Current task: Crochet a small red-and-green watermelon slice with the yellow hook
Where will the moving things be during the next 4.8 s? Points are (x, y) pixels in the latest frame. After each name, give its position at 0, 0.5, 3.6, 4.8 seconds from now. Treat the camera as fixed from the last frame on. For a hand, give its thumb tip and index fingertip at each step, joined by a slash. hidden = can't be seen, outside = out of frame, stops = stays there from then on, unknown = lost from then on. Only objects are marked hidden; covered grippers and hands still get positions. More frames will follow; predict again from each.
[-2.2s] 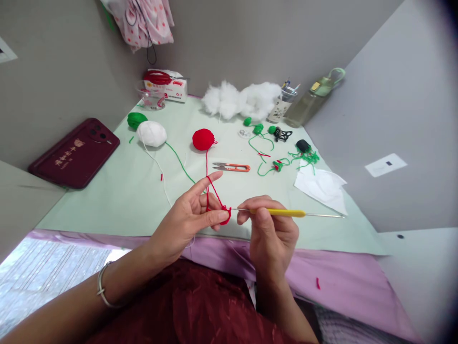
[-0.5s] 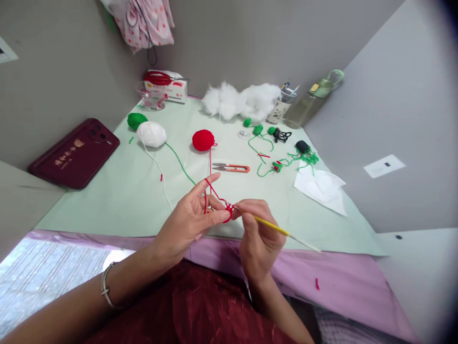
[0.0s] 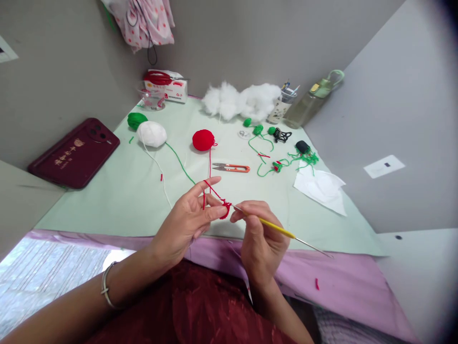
yellow crochet hook: (276, 227) (275, 244) (282, 211) (267, 210)
small red crochet piece: (225, 209) (226, 208) (220, 217) (206, 207)
right hand: (249, 214)/(240, 209) (243, 220)/(237, 214) (257, 208)/(242, 209) (234, 201)/(219, 198)

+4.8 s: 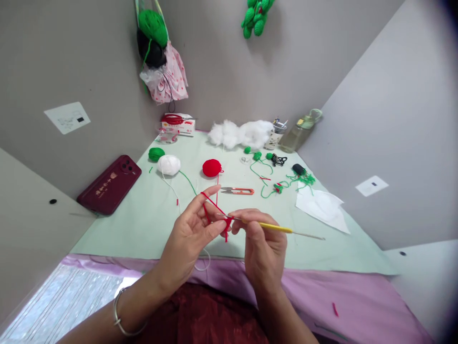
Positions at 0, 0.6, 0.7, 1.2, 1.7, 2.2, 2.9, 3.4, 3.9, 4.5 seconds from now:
yellow crochet hook: (275, 227) (276, 222) (281, 229) (287, 238) (256, 262) (249, 264) (284, 236) (250, 272) (277, 242) (281, 228)
small red crochet piece: (226, 226) (224, 227) (222, 225) (225, 221) hidden hidden (242, 231) (241, 231) (240, 231) (232, 224)
left hand: (227, 218)/(218, 186) (226, 213)/(224, 192) (223, 212)/(221, 190) (228, 214)/(227, 196) (236, 216)/(233, 197) (236, 218)/(233, 199) (244, 228)/(241, 201) (239, 222)/(236, 201) (243, 225)/(240, 205) (235, 217)/(234, 200)
right hand: (248, 221)/(237, 219) (254, 219)/(242, 219) (252, 223)/(240, 221) (254, 227)/(244, 222) (236, 233)/(231, 223) (240, 229)/(231, 224) (255, 226)/(248, 224) (239, 240)/(231, 230) (245, 230)/(237, 224) (267, 222)/(258, 222)

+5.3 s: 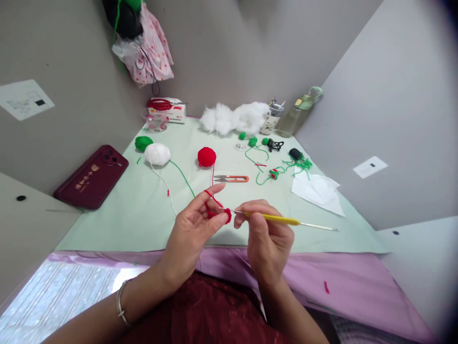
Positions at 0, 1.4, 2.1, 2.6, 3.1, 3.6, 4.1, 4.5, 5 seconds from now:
yellow crochet hook: (278, 219) (244, 259) (272, 236) (254, 252) (270, 220) (270, 224) (271, 208) (284, 223) (285, 230)
small red crochet piece: (227, 216) hidden (227, 216) (221, 209) (229, 219) (234, 220) (235, 211) stops
left hand: (230, 212)/(224, 185) (230, 211)/(229, 191) (231, 207)/(232, 193) (233, 210)/(228, 189) (232, 211)/(229, 190) (237, 216)/(228, 184) (232, 210)/(227, 186) stops
right hand: (252, 211)/(242, 211) (234, 228)/(224, 219) (242, 221)/(235, 212) (237, 220)/(230, 212) (243, 213)/(234, 211) (242, 215)/(234, 213) (257, 204)/(248, 205) (260, 216)/(249, 212) (257, 219)/(247, 216)

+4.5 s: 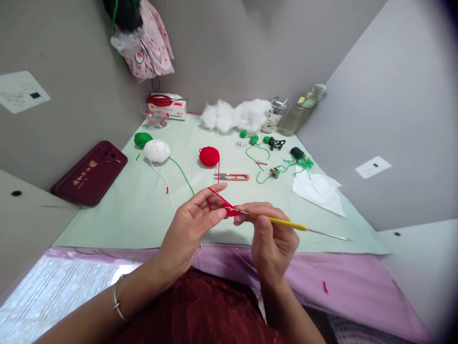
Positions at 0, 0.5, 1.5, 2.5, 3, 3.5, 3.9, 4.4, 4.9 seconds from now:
yellow crochet hook: (285, 223) (285, 230) (277, 243) (279, 226) (284, 225) (276, 208) (273, 227) (257, 220) (250, 261)
small red crochet piece: (232, 212) (231, 212) (228, 213) (230, 221) (235, 219) (232, 224) (232, 219) (226, 216) (214, 235)
left hand: (228, 206)/(226, 186) (229, 209)/(226, 187) (227, 209)/(223, 188) (234, 218)/(234, 193) (245, 220)/(242, 190) (239, 218)/(245, 198) (239, 220)/(235, 190) (232, 209)/(228, 213) (223, 217)/(218, 223)
right hand: (260, 216)/(249, 211) (257, 219)/(247, 215) (246, 226)/(236, 219) (253, 218)/(243, 217) (259, 219)/(248, 218) (269, 205)/(259, 211) (245, 218)/(237, 213) (227, 224)/(229, 211) (244, 229)/(246, 245)

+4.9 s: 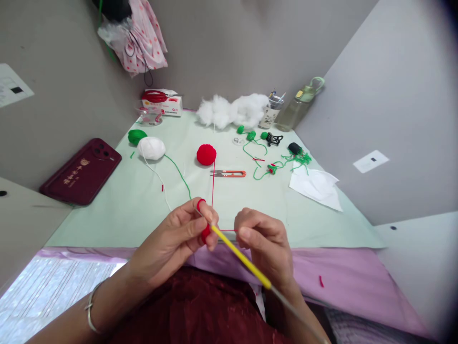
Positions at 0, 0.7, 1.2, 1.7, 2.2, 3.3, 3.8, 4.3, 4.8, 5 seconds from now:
yellow crochet hook: (242, 258) (235, 235) (229, 175) (222, 176) hidden (214, 180) (219, 181) stops
small red crochet piece: (205, 232) (213, 205) (215, 165) (211, 165) hidden (212, 170) stops
left hand: (215, 213)/(210, 220) (223, 191)/(215, 205) (222, 156)/(215, 167) (216, 166)/(212, 169) (213, 161)/(214, 169) (215, 165)/(210, 168) (212, 164)/(211, 170) (214, 165)/(210, 172) (212, 168)/(208, 169) (211, 170)/(213, 172)
right hand: (238, 225)/(240, 242) (230, 183)/(243, 206) (223, 148)/(228, 165) (220, 150)/(223, 163) (216, 170)/(205, 170) (211, 164)/(215, 169) (211, 170)/(212, 169) (216, 169)/(210, 168) (218, 171)/(218, 174) (217, 172)/(216, 175)

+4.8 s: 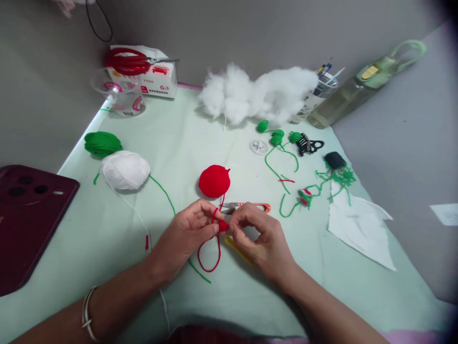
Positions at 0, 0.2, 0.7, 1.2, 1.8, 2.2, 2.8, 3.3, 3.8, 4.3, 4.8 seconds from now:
yellow crochet hook: (238, 251) (236, 252) (234, 260) (222, 248) (214, 251) (213, 252) (221, 264) (229, 278) (230, 290) outside hidden
small red crochet piece: (222, 226) (222, 228) (222, 230) (215, 218) (212, 216) (213, 217) (220, 225) (217, 231) (221, 234) (243, 314) hidden
orange thread snips: (247, 206) (247, 206) (247, 206) (242, 209) (243, 210) (256, 211) (235, 221) (239, 223) (259, 201) (268, 207) (268, 207)
left hand: (224, 224)/(218, 223) (222, 224)/(225, 227) (230, 223)/(220, 222) (219, 212)/(210, 209) (217, 210)/(206, 209) (219, 211)/(208, 209) (227, 224)/(214, 219) (238, 244)/(222, 222) (231, 232)/(217, 222) (252, 307)/(245, 302) unknown
right hand: (232, 224)/(234, 234) (231, 225)/(231, 235) (230, 225)/(232, 240) (239, 214)/(236, 204) (242, 214)/(233, 216) (254, 214)/(254, 217) (230, 223)/(228, 232) (221, 236)/(237, 240) (251, 210)/(252, 192) (276, 332)/(252, 342) unknown

